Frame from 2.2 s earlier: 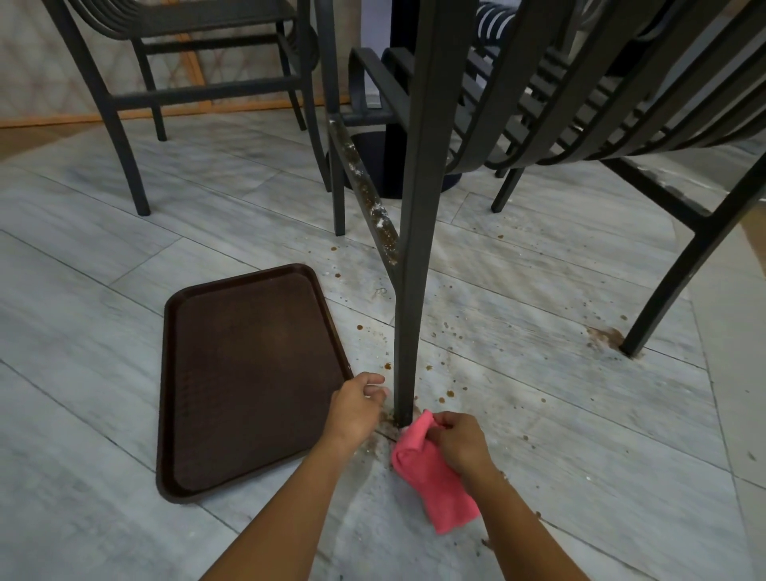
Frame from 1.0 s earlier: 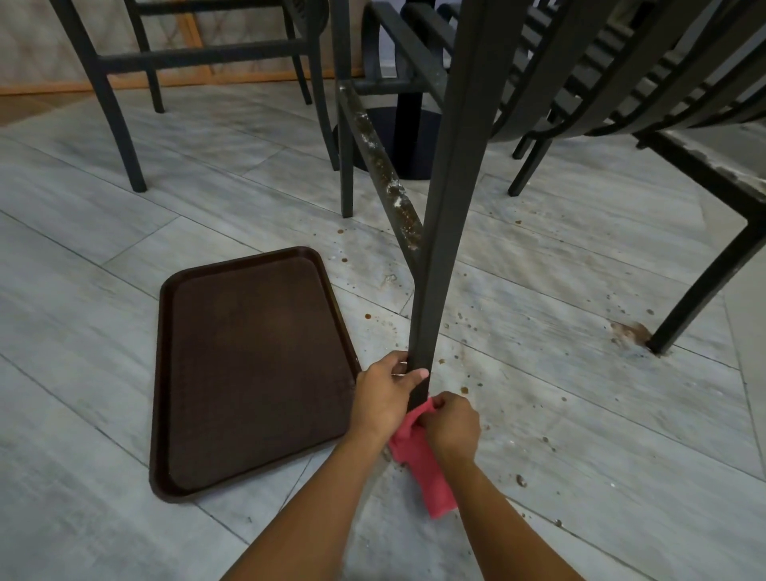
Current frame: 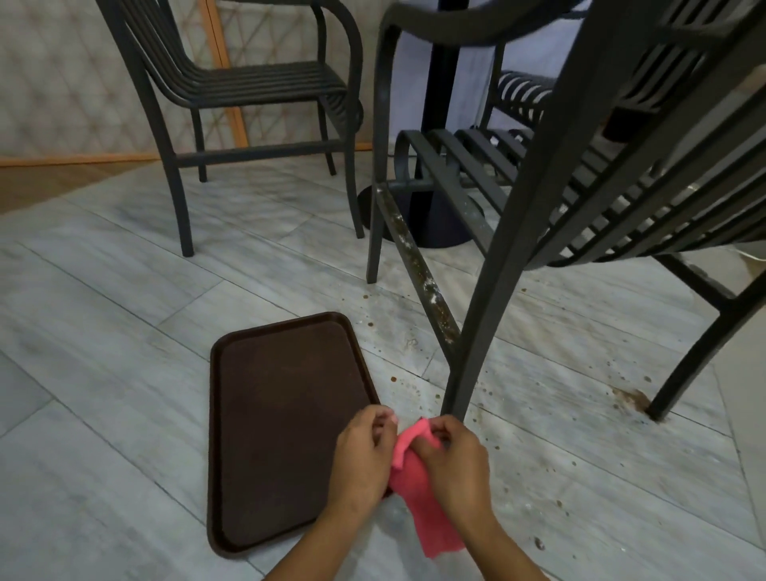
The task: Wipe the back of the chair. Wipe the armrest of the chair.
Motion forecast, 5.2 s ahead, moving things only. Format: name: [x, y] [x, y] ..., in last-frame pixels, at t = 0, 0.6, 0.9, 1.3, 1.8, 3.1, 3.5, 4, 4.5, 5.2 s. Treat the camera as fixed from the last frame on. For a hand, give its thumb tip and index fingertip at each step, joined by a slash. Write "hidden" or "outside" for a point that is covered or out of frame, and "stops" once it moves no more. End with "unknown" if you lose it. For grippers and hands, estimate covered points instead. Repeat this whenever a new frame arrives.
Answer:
pink cleaning cloth: [420, 488] [318, 377] [309, 339] [315, 232] [322, 194] [370, 184] [389, 187] [392, 194] [397, 204] [397, 188]
left hand: [393, 416]/[401, 415] [338, 384]/[319, 332] [337, 350]/[333, 300] [334, 237]/[344, 233] [328, 203]/[341, 196] [367, 181]/[376, 179] [379, 181]/[390, 182] [379, 189]/[389, 185] [384, 201]/[398, 196] [388, 178]/[400, 179]
right hand: [417, 429]/[417, 429] [321, 325]/[335, 332] [285, 277]/[299, 288] [315, 207]/[315, 198] [326, 185]/[326, 185] [396, 236]/[410, 235] stops

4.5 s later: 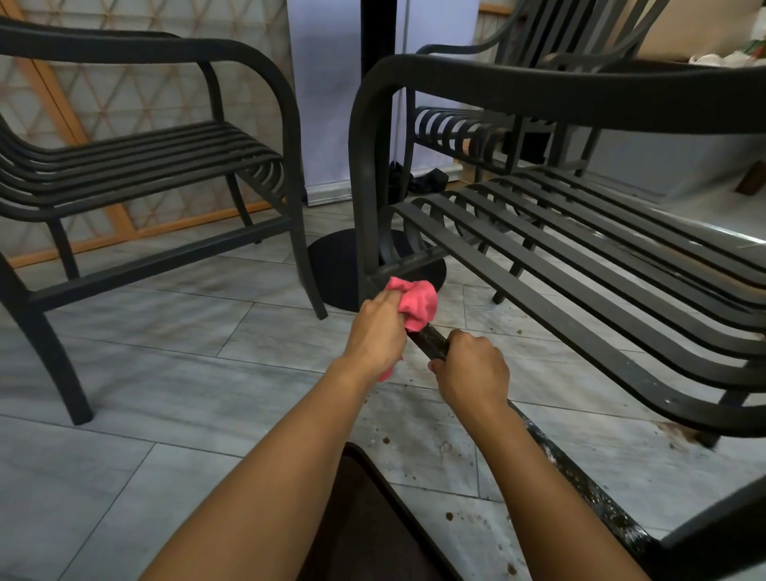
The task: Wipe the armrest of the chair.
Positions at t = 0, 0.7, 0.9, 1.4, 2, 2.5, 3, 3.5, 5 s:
pink cleaning cloth: [414, 305] [407, 284] [413, 286] [432, 302] [427, 330] [396, 363] [407, 366] [418, 375] [434, 393]
left hand: [398, 306]/[410, 293] [395, 275]/[405, 270] [407, 280]/[406, 283] [421, 298]/[419, 308] [443, 328]/[437, 292] [400, 310]/[402, 284] [402, 324]/[406, 299] [403, 325]/[405, 298] [437, 335]/[433, 314]
right hand: [435, 354]/[450, 343] [436, 353]/[448, 344] [437, 353]/[450, 343] [428, 360]/[454, 340] [438, 320]/[441, 284] [405, 325]/[417, 320] [414, 349]/[422, 320] [432, 382]/[435, 355] [448, 405]/[454, 376]

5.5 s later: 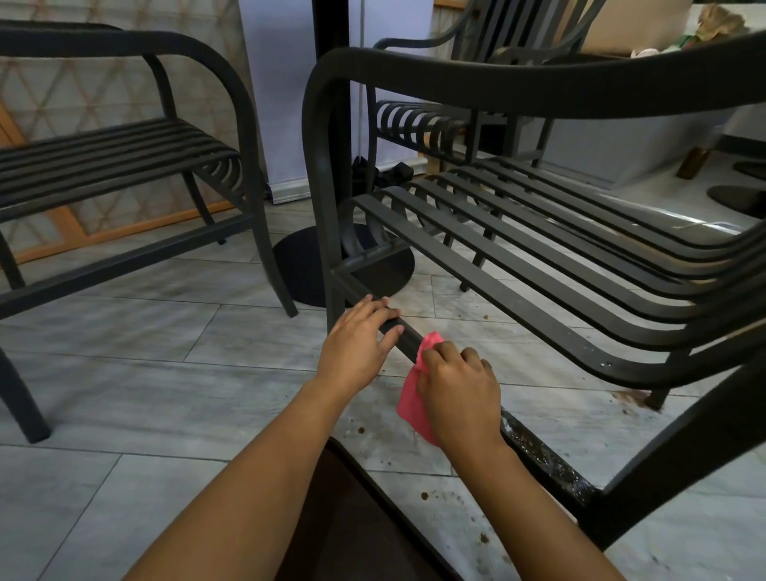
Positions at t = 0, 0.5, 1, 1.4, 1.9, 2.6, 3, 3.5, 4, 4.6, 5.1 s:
pink cleaning cloth: [414, 392] [425, 401] [416, 392] [427, 400] [449, 415] [480, 448] [469, 440] [486, 446] [499, 469] [453, 429] [488, 451]
left hand: [400, 322]/[398, 303] [409, 330]/[405, 301] [419, 340]/[414, 321] [420, 343]/[414, 324] [420, 342]/[414, 324] [460, 374]/[451, 348] [475, 389]/[459, 369] [474, 387]/[461, 371] [458, 384]/[459, 366] [439, 384]/[450, 365] [445, 387]/[450, 363]
right hand: [430, 385]/[438, 372] [437, 384]/[440, 369] [437, 372]/[437, 361] [449, 425]/[456, 390] [469, 468]/[475, 412] [485, 506]/[496, 423] [476, 473]/[486, 405] [512, 537]/[516, 455] [508, 508]/[520, 435] [471, 421]/[478, 383] [509, 471]/[518, 411]

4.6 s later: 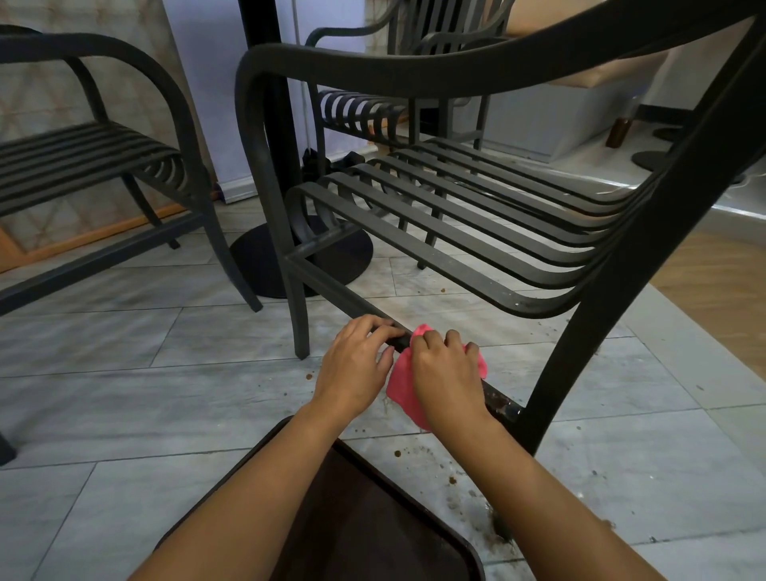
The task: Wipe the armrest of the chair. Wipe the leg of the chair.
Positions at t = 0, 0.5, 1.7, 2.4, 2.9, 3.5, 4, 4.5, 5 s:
pink cleaning cloth: [406, 380] [437, 394] [469, 499] [445, 472] [449, 394] [487, 381] [503, 394] [526, 435] [543, 462]
left hand: [391, 344]/[400, 327] [396, 346]/[399, 325] [459, 462]/[450, 440] [414, 470]/[428, 450] [416, 388]/[436, 368] [488, 381]/[485, 350] [506, 393]/[500, 365] [519, 402]/[519, 377] [511, 421]/[526, 413]
right hand: [420, 371]/[424, 338] [455, 407]/[458, 357] [546, 377]/[584, 339] [542, 388]/[579, 359] [548, 386]/[563, 347] [552, 385]/[563, 345] [546, 384]/[560, 343] stops

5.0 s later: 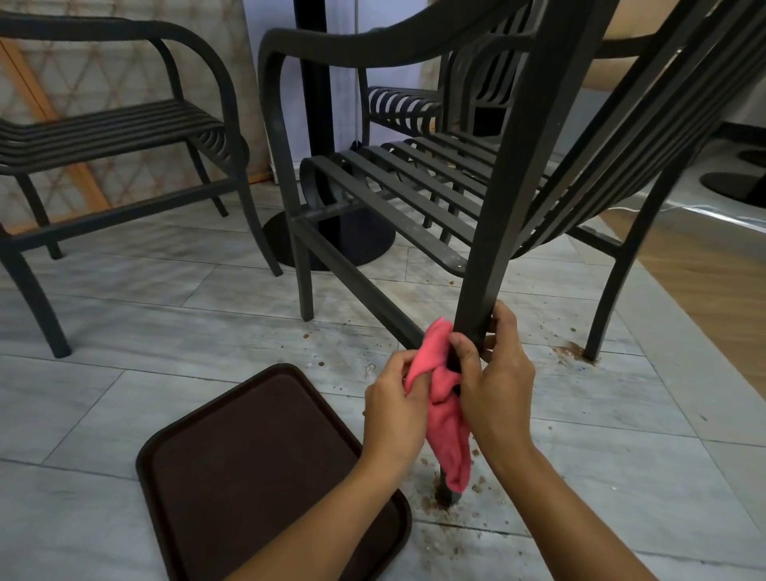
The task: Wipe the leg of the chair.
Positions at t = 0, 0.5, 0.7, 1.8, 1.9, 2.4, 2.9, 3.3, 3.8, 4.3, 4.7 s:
pink cleaning cloth: [443, 401] [379, 317] [394, 319] [440, 374] [442, 377] [427, 361] [435, 396] [444, 408] [468, 421] [473, 501] [507, 473]
left hand: [425, 364]/[437, 357] [360, 297]/[367, 289] [379, 309]/[382, 295] [426, 360]/[438, 349] [431, 360]/[443, 349] [415, 326]/[417, 315] [446, 342]/[461, 353] [445, 372]/[445, 363] [451, 408]/[449, 402] [476, 409]/[480, 421] [481, 423]/[485, 426]
right hand: [455, 330]/[475, 299] [453, 333]/[476, 298] [453, 331]/[476, 297] [456, 329]/[473, 298] [456, 329]/[472, 299] [456, 332]/[471, 301] [457, 330]/[473, 298] [463, 334]/[473, 300] [447, 487]/[471, 428] [491, 476]/[481, 414] [526, 448]/[526, 408]

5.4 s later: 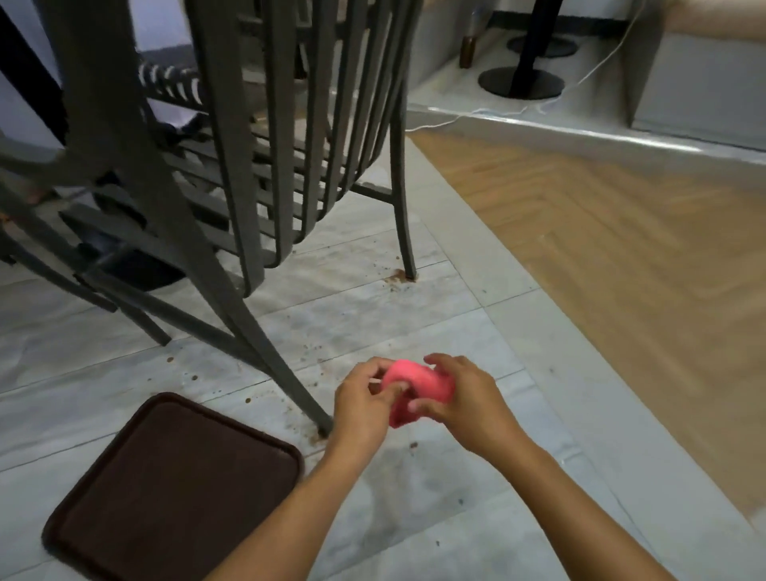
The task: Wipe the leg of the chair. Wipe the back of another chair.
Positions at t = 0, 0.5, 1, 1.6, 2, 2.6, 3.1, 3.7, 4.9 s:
pink cleaning cloth: [414, 389] [566, 323] outside outside outside outside outside outside [421, 71]
left hand: [402, 380]/[406, 371] [534, 282]/[556, 268] [726, 56]/[748, 32] [606, 21]/[580, 18] [570, 20]/[539, 15] [516, 16]/[487, 7] [469, 16]/[445, 4] [432, 3]/outside [423, 58]/[416, 56]
right hand: [410, 401]/[421, 360] [582, 286]/[568, 310] [754, 107]/outside outside outside outside outside outside [409, 69]/[409, 65]

